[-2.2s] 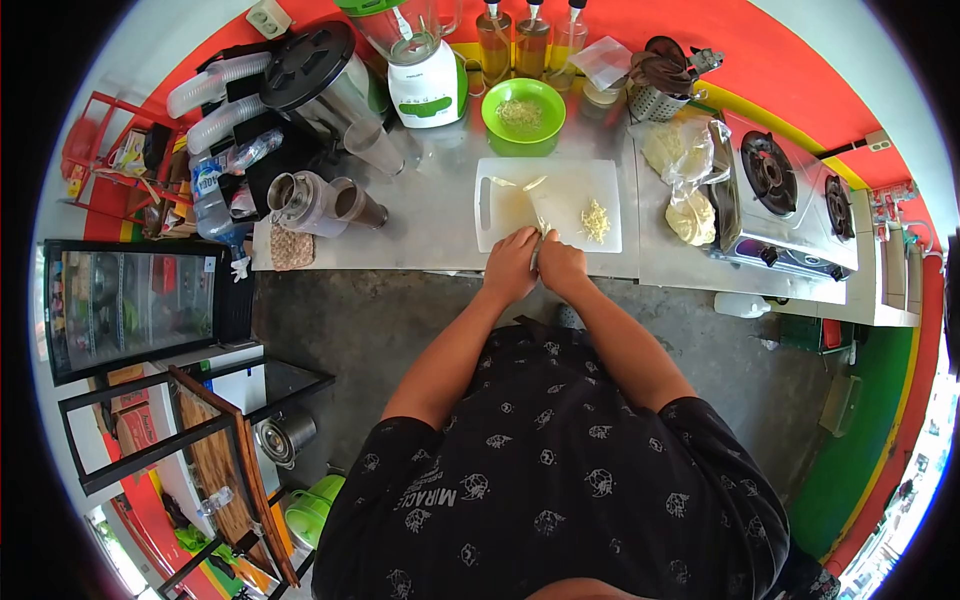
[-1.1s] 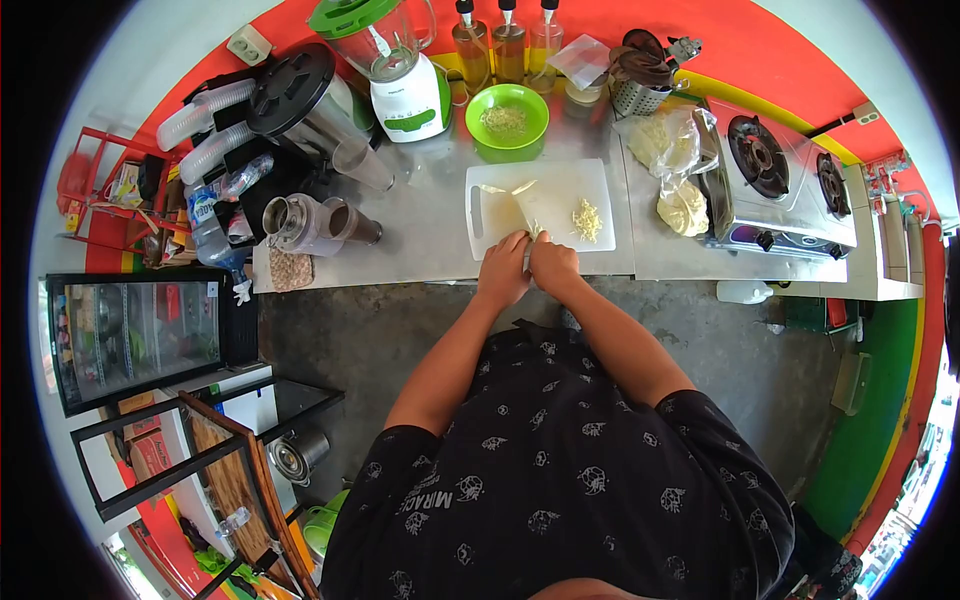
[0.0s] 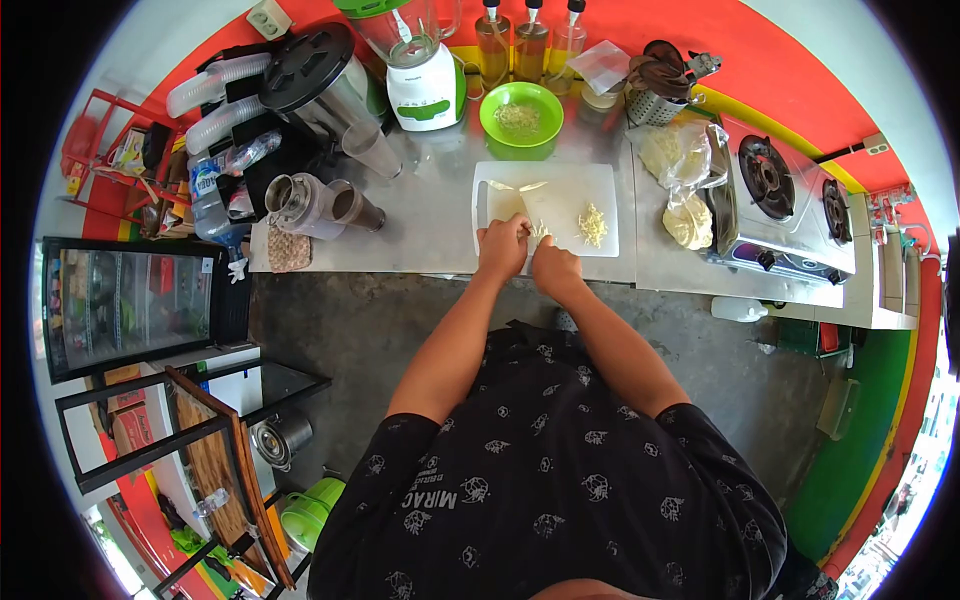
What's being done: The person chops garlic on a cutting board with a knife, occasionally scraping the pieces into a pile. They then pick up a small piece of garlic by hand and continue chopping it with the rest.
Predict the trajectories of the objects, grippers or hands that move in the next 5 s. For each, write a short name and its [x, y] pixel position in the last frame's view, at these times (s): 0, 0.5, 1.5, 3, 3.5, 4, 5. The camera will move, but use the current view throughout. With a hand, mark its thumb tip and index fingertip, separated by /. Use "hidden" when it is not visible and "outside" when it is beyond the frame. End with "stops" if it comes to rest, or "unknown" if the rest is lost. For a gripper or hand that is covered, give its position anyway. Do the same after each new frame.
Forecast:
kitchen knife: [533, 228] [531, 228] [530, 230] [569, 227] [578, 229] [550, 236] [544, 234]
pale garlic piece: [533, 231] [530, 229] [526, 232] [513, 227] [532, 236] [540, 236] [542, 240]
left hand: [519, 235]/[529, 223] [521, 228]/[521, 221] [522, 229]/[521, 220] [512, 229]/[510, 222] [541, 238]/[537, 234] stops
right hand: [542, 263]/[549, 248] [539, 257]/[546, 246] [540, 257]/[547, 243] [576, 250]/[583, 244] [570, 251]/[583, 251] [551, 254]/[564, 255] [554, 266]/[561, 258]

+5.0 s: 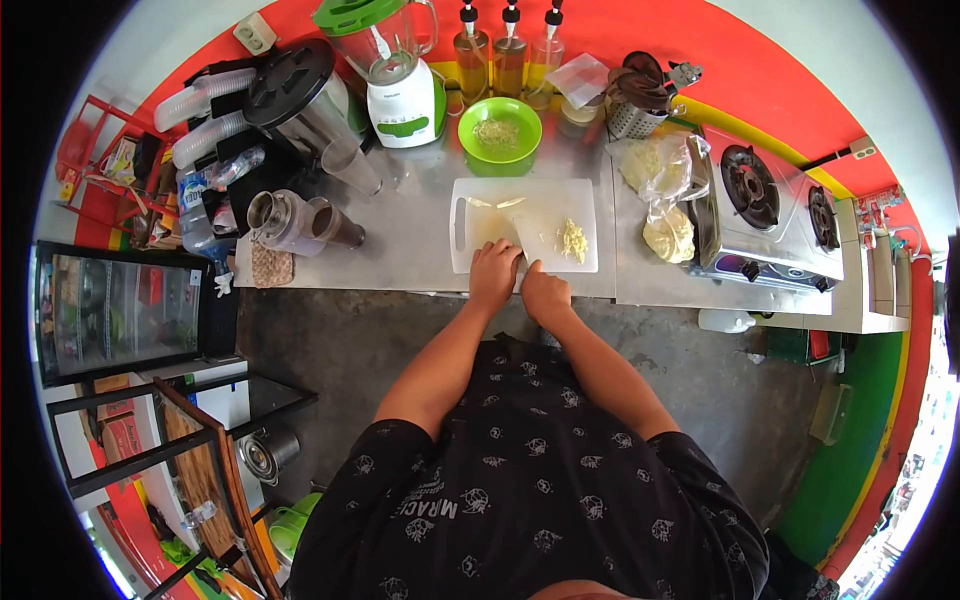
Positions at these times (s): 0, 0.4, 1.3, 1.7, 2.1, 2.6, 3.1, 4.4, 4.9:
kitchen knife: [522, 250] [521, 248] [520, 249] [521, 249] [520, 250] [517, 248] [517, 252] [556, 253] [560, 250]
left hand: [517, 253]/[520, 251] [517, 252]/[518, 248] [511, 254]/[515, 248] [511, 253]/[514, 247] [512, 253]/[511, 249] [512, 254]/[511, 251] [511, 253]/[511, 251] [489, 255]/[484, 251] [480, 216]/[477, 185]
right hand: [532, 283]/[539, 275] [530, 284]/[539, 269] [528, 288]/[536, 270] [530, 285]/[536, 271] [529, 285]/[537, 272] [527, 279]/[535, 268] [525, 285]/[532, 273] [549, 271]/[565, 279] [562, 276]/[576, 274]

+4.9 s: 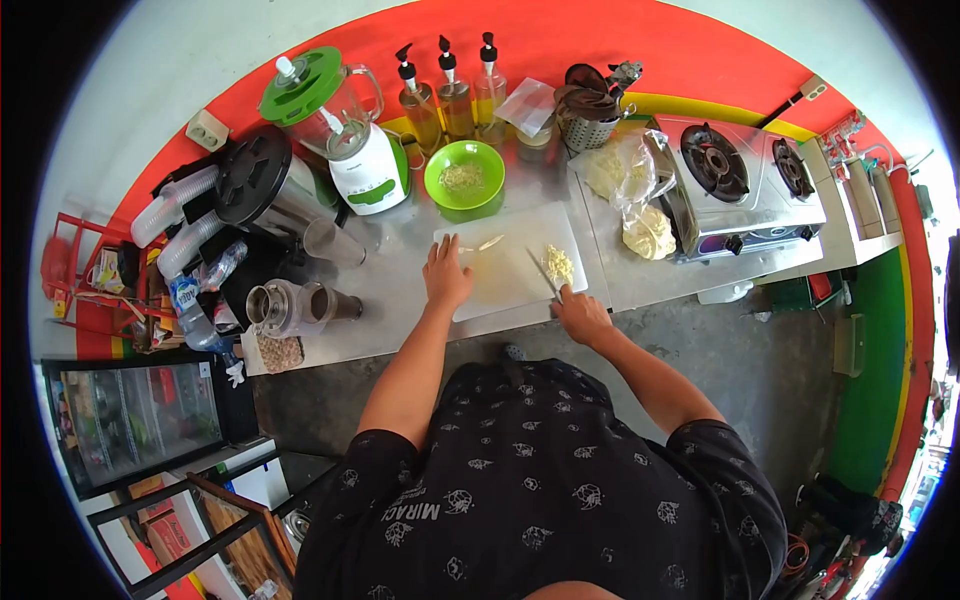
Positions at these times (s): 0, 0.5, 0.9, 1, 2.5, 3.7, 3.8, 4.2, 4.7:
kitchen knife: [547, 277] [549, 273] [553, 274] [545, 280] [532, 282] [527, 284] [527, 284] [527, 288] [522, 282]
thin garlic slice: [463, 250] [486, 281] [497, 280] [498, 282] [521, 283] stops
left hand: [465, 263]/[456, 235] [490, 301]/[478, 271] [504, 310]/[495, 276] [504, 312]/[496, 278] [518, 311]/[521, 282] [514, 282]/[520, 276] [514, 283]/[519, 276] [514, 284]/[516, 277] [515, 292]/[515, 285]
right hand: [555, 302]/[568, 296] [557, 296]/[568, 294] [555, 299]/[566, 297] [550, 303]/[560, 300] [545, 311]/[550, 299] [540, 311]/[545, 300] stops

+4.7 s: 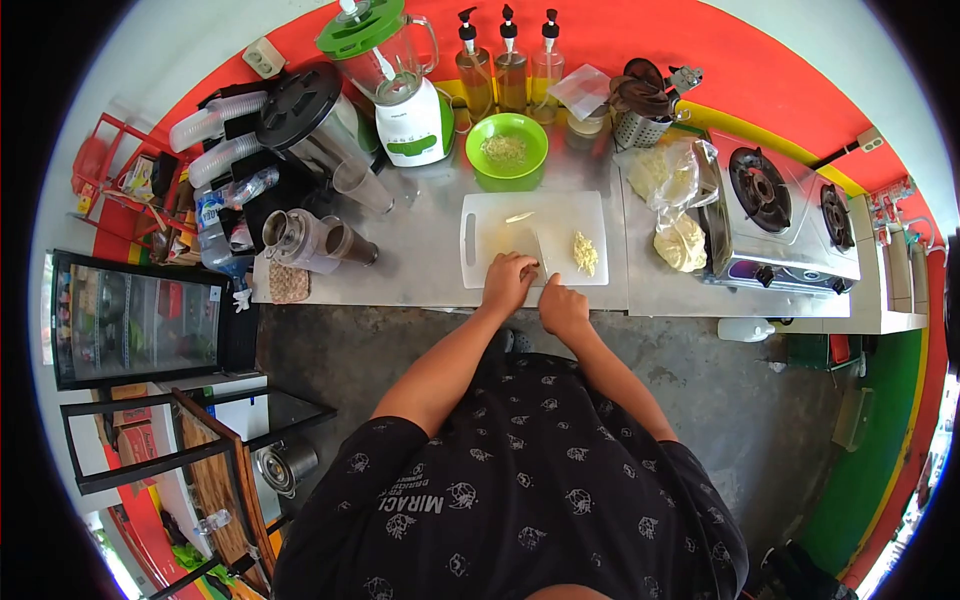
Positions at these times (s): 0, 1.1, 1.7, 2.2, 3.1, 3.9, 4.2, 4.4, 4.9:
kitchen knife: [543, 262] [541, 265] [539, 264] [563, 263] [549, 264] [546, 264] stops
left hand: [534, 270]/[535, 263] [532, 271]/[529, 266] [533, 269]/[529, 264] [542, 267]/[533, 259] [535, 263]/[526, 256] [533, 268]/[489, 223] stops
right hand: [550, 297]/[557, 286] [546, 299]/[554, 287] [545, 297]/[553, 286] [569, 293]/[576, 287] [551, 291]/[563, 285] stops

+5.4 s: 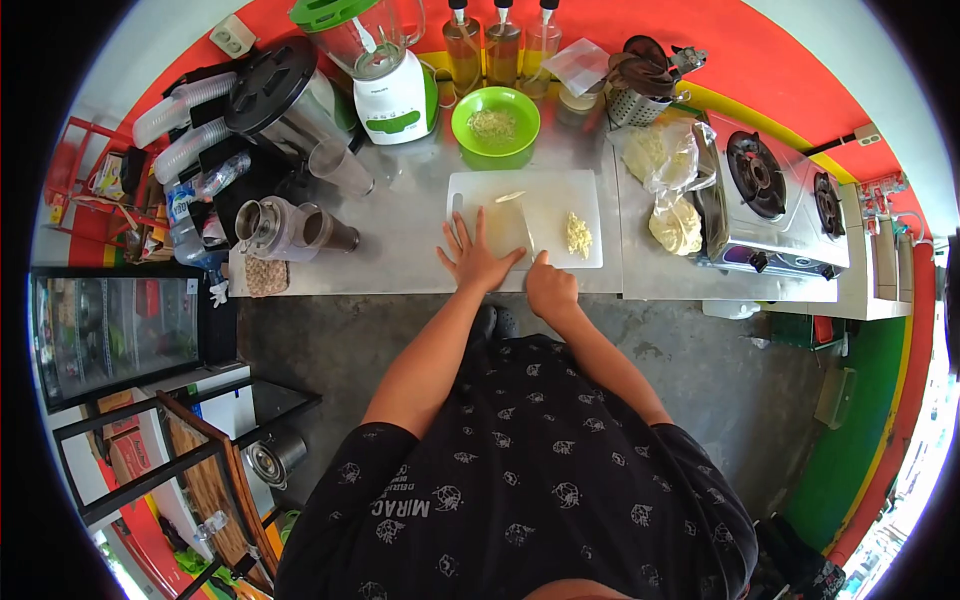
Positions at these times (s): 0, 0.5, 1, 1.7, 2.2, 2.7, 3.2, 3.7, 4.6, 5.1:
kitchen knife: [531, 242] [532, 240] [530, 245] [526, 241] [525, 247] [525, 248] [519, 247] [512, 252] [549, 250] [561, 246]
thin garlic slice: [510, 196] [510, 196] [510, 196] [510, 196] [510, 196] [510, 196] [510, 196] [510, 196] [512, 197] [510, 230]
right hand: [537, 277]/[546, 265] [540, 276]/[549, 259] [539, 286]/[546, 271] [533, 284]/[541, 263] [530, 292]/[542, 265] [529, 295]/[541, 271] [529, 287]/[537, 271] [524, 291]/[530, 272] [553, 278]/[559, 273] [559, 272]/[573, 277]

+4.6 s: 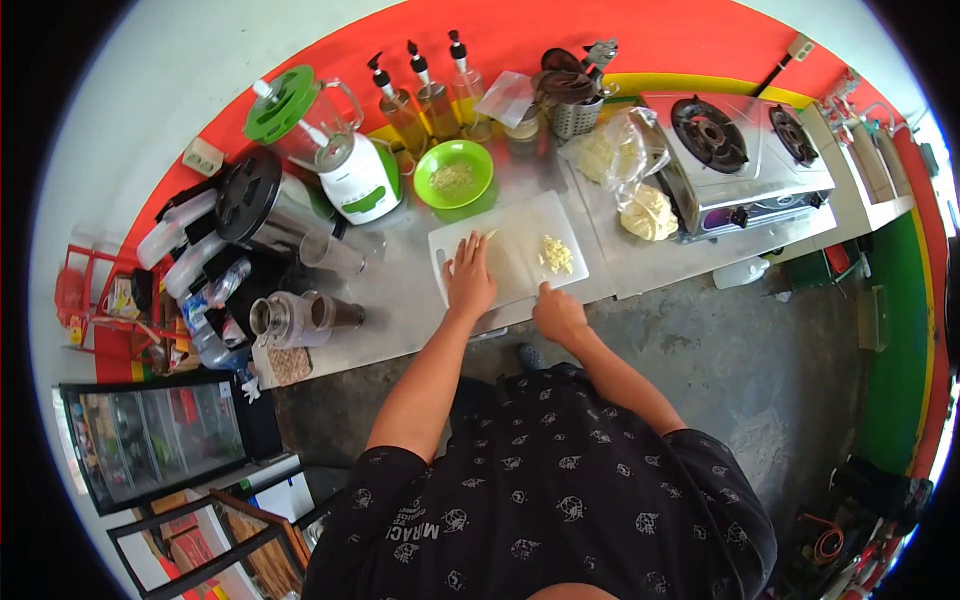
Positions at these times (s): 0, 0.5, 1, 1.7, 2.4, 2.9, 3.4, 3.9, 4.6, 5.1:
kitchen knife: [533, 276] [542, 269] [552, 261] [531, 280] [521, 281] [522, 275] [540, 263] [521, 281] [519, 278] [513, 272]
thin garlic slice: [486, 238] [492, 269] [480, 285] [475, 295] [494, 280] [508, 285] [506, 279] [515, 277] stops
left hand: [487, 269]/[482, 233] [496, 298]/[489, 270] [476, 292]/[473, 282] [469, 301]/[468, 294] [491, 282]/[494, 278] [501, 285]/[504, 281] [502, 282]/[503, 274] [499, 285]/[510, 275] stops
right hand: [544, 300]/[549, 294] [547, 293]/[563, 294] [554, 286]/[568, 288] [539, 305]/[552, 302] [531, 303]/[545, 301] [530, 299]/[543, 296] [545, 290]/[558, 289] [534, 310]/[542, 300] [537, 305]/[541, 294] [531, 300]/[538, 290]

